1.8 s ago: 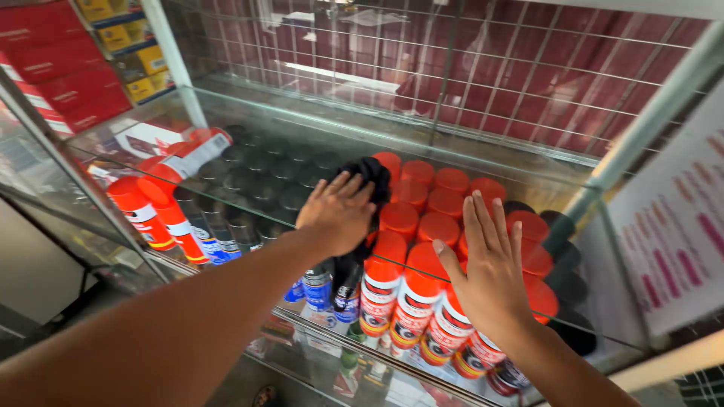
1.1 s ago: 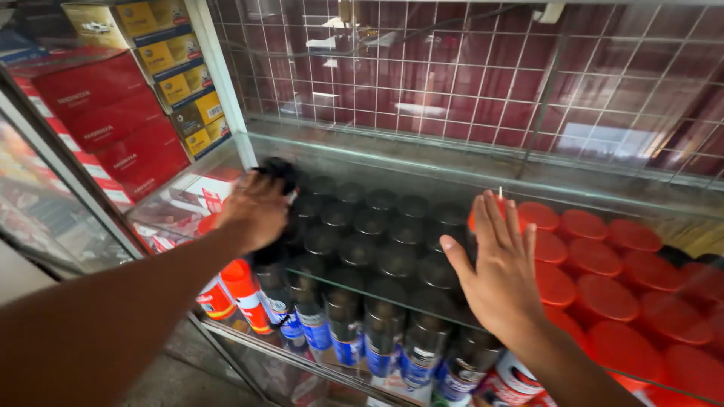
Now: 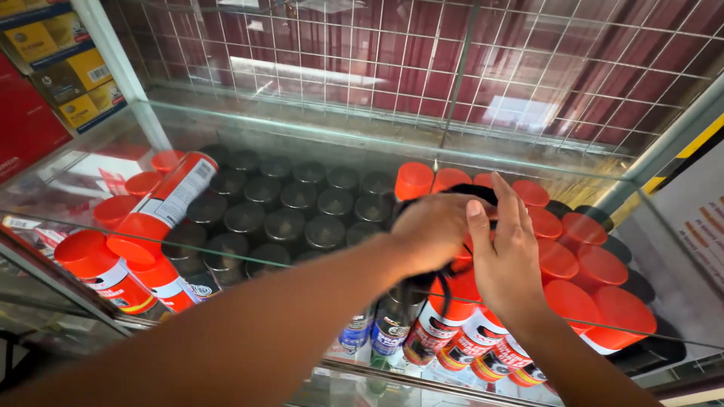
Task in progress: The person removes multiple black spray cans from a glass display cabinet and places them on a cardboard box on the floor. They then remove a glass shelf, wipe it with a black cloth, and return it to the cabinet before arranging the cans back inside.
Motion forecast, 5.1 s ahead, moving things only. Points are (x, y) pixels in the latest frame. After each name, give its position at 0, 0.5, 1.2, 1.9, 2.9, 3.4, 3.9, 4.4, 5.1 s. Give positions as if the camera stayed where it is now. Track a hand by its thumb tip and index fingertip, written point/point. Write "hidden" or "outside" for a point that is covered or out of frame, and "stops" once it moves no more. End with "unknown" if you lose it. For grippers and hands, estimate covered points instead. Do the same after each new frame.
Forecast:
black cloth: (452, 215) (298, 144) (151, 132) (25, 263) (265, 198) (331, 199) (298, 193) (569, 256) (637, 259)
left hand: (465, 237)/(492, 220) (314, 162)/(316, 143) (170, 155)/(174, 137) (72, 214)/(74, 211) (348, 194)/(307, 166) (396, 229)/(401, 206) (317, 203)/(317, 163) (600, 254)/(606, 231) (662, 237)/(657, 228)
right hand: (474, 204)/(498, 174) (405, 199)/(441, 171) (368, 219)/(407, 183) (371, 211)/(404, 179) (438, 218)/(462, 190) (538, 235)/(562, 213) (619, 226)/(657, 207) outside outside

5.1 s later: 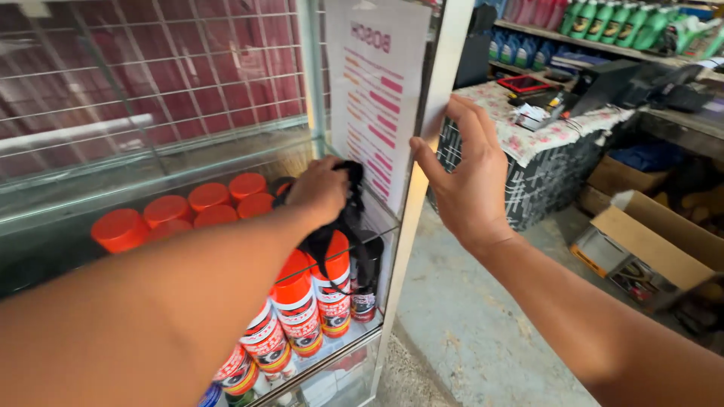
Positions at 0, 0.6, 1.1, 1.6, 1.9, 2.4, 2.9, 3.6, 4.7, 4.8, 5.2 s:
black cloth: (343, 209) (324, 199) (352, 240) (81, 289) (88, 244) (316, 182) (305, 156) (13, 238) outside outside outside
left hand: (346, 185)/(344, 178) (338, 177)/(327, 178) (367, 252)/(370, 233) (68, 227)/(49, 242) (65, 180)/(58, 191) (328, 190)/(300, 167) (324, 163)/(308, 150) (34, 241)/(21, 219) outside outside outside
right hand: (416, 143)/(439, 106) (410, 164)/(421, 145) (408, 160)/(414, 140) (410, 157)/(418, 144) (410, 155)/(417, 142) (413, 158)/(418, 141) (410, 159)/(419, 144) (184, 265)/(225, 197) outside/(71, 260) outside/(67, 259) (16, 329)/(74, 262)

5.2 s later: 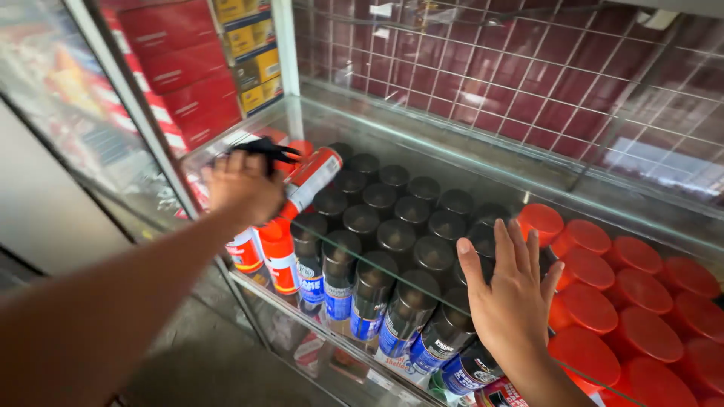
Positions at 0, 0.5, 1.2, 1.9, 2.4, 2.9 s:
black cloth: (258, 158) (441, 251) (261, 170) (278, 154) (307, 165) (148, 30)
left hand: (280, 172)/(256, 158) (488, 278)/(482, 237) (274, 179)/(266, 159) (260, 141)/(267, 139) (194, 95)/(203, 105) outside
right hand: (462, 250)/(502, 224) (485, 243)/(510, 216) (299, 184)/(334, 159) (299, 129)/(296, 139) (302, 127)/(308, 135) (142, 41)/outside

